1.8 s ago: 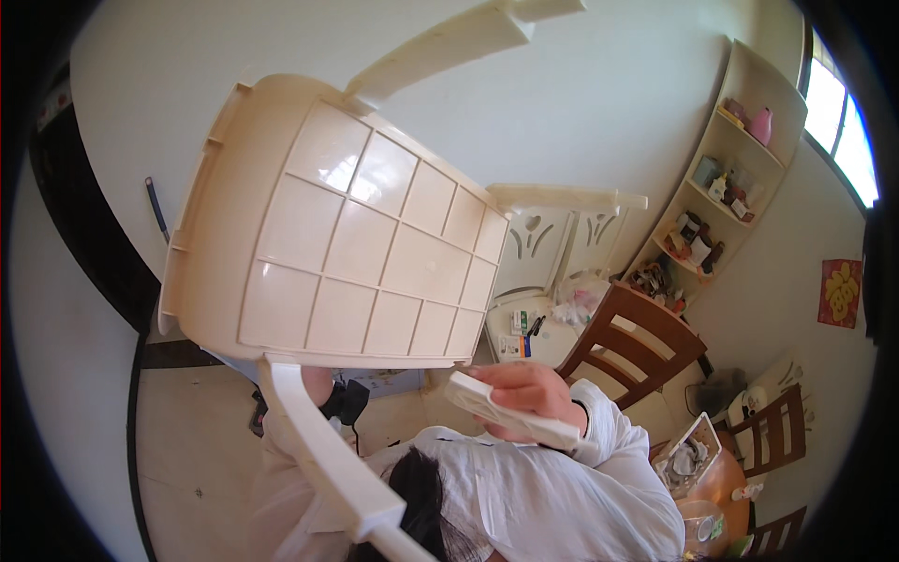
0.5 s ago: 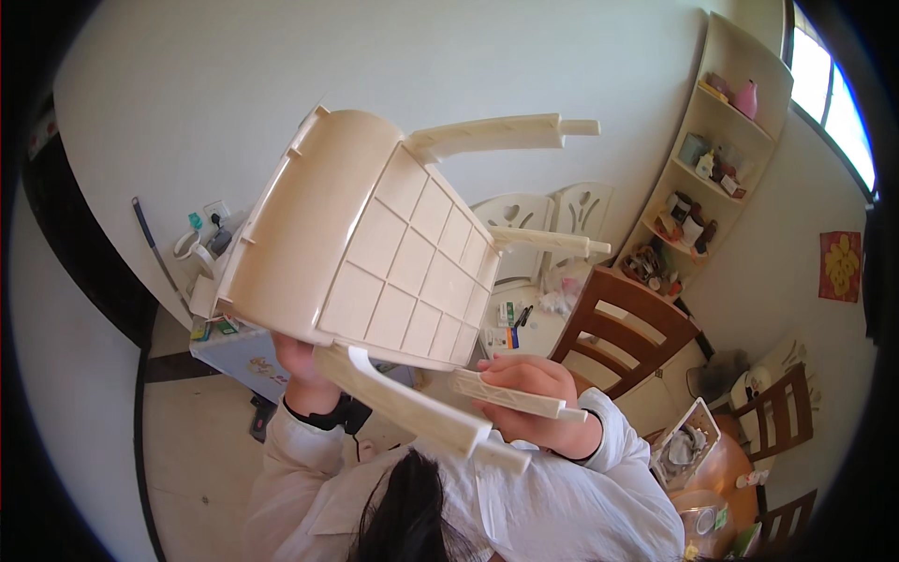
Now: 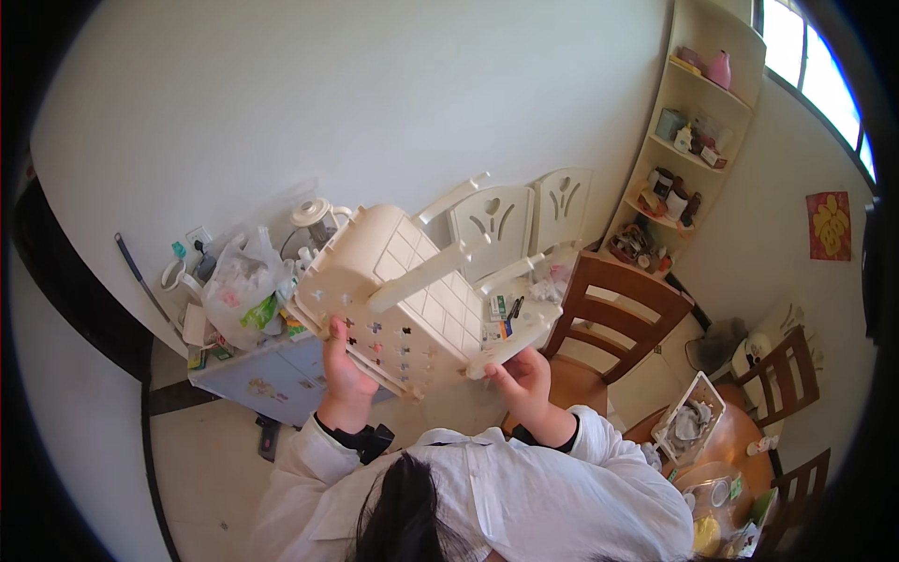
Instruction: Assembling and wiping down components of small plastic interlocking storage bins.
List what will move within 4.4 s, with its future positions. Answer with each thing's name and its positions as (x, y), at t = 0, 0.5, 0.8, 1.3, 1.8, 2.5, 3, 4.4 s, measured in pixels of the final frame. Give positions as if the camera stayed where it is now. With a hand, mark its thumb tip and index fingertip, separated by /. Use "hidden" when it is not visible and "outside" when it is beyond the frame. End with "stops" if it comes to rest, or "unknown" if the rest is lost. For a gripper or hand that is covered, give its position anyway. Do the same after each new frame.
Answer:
cream plastic storage bin with legs: (389, 299) (379, 302) (379, 326) (367, 335) (377, 303) (389, 334) (372, 312) (544, 391)
white plastic bin leg: (508, 346) (496, 345) (458, 385) (426, 410) (419, 401) (403, 406) (389, 410) hidden
left hand: (330, 316)/(351, 303) (344, 299)/(358, 287) (361, 307)/(370, 301) (355, 316)/(366, 315) (358, 367)/(353, 352) (338, 386)/(328, 370) (339, 323)/(346, 318) (516, 360)/(521, 363)
right hand: (487, 361)/(488, 349) (480, 361)/(492, 332) (477, 398)/(474, 366) (448, 417)/(451, 403) (416, 406)/(421, 391) (404, 394)/(393, 394) (419, 418)/(410, 408) (554, 424)/(562, 413)

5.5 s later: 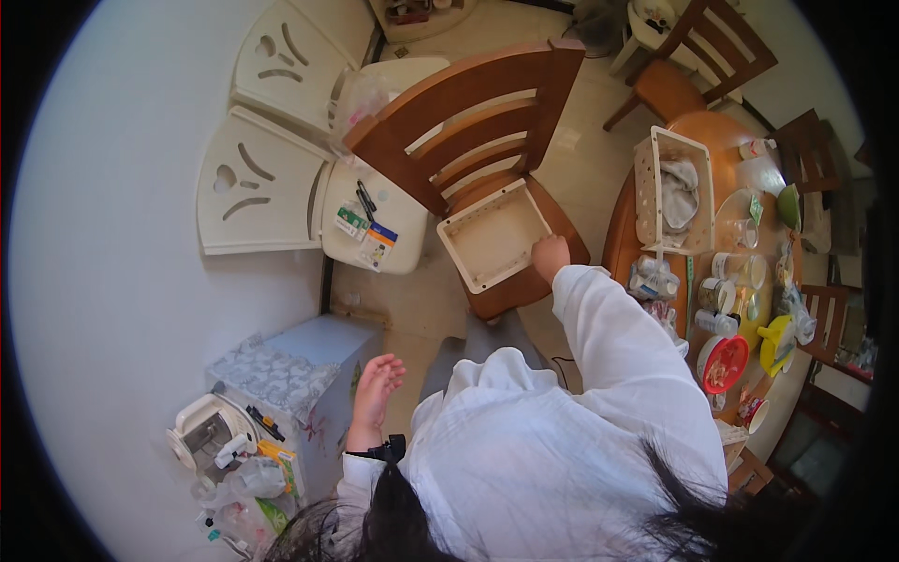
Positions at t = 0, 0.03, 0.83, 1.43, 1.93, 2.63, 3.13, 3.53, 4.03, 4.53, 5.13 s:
small clear plastic bag of sachets: (258, 478) (258, 478) (258, 478) (258, 478) (258, 478) (266, 460) (277, 508) (348, 501) (391, 493) (409, 487) (419, 449)
left hand: (385, 364)/(391, 354) (385, 364)/(391, 354) (383, 374)/(387, 366) (353, 429)/(353, 419) (328, 478)/(327, 472) (318, 496)/(315, 490) (273, 503)/(254, 503) (319, 512)/(309, 504) (344, 509)/(336, 495) (357, 519)/(320, 496) (387, 491)/(363, 467)
right hand: (539, 253)/(540, 251) (537, 254)/(539, 254) (452, 295)/(454, 289) outside outside (240, 461)/(225, 442) (282, 521)/(263, 540) (371, 519)/(339, 534) (438, 522)/(454, 540) (461, 500)/(494, 503) (459, 457)/(443, 467)

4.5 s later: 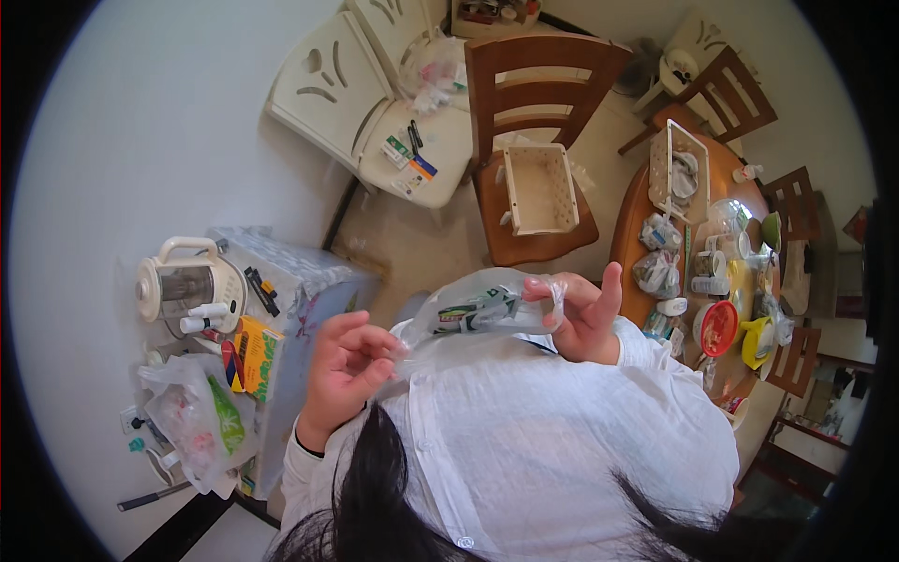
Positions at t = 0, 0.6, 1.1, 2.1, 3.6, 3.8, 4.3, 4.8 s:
small clear plastic bag of sachets: (475, 312) (487, 276) (472, 257) (450, 306) hidden hidden (491, 265) (483, 256)
green and white sachet: hidden hidden hidden (507, 235) (515, 274) (518, 272) (507, 227) hidden
left hand: (389, 363)/(359, 304) (451, 308)/(439, 259) (458, 294)/(450, 262) (436, 252)/(455, 269) (504, 318)/(485, 313) (507, 315)/(491, 309) (475, 286)/(458, 226) (484, 315)/(493, 269)
right hand: (543, 317)/(610, 257) (539, 271)/(530, 269) (488, 264)/(471, 267) (523, 201)/(506, 188) (530, 248)/(544, 246) (533, 243)/(547, 243) (525, 215)/(529, 205) (485, 286)/(482, 278)

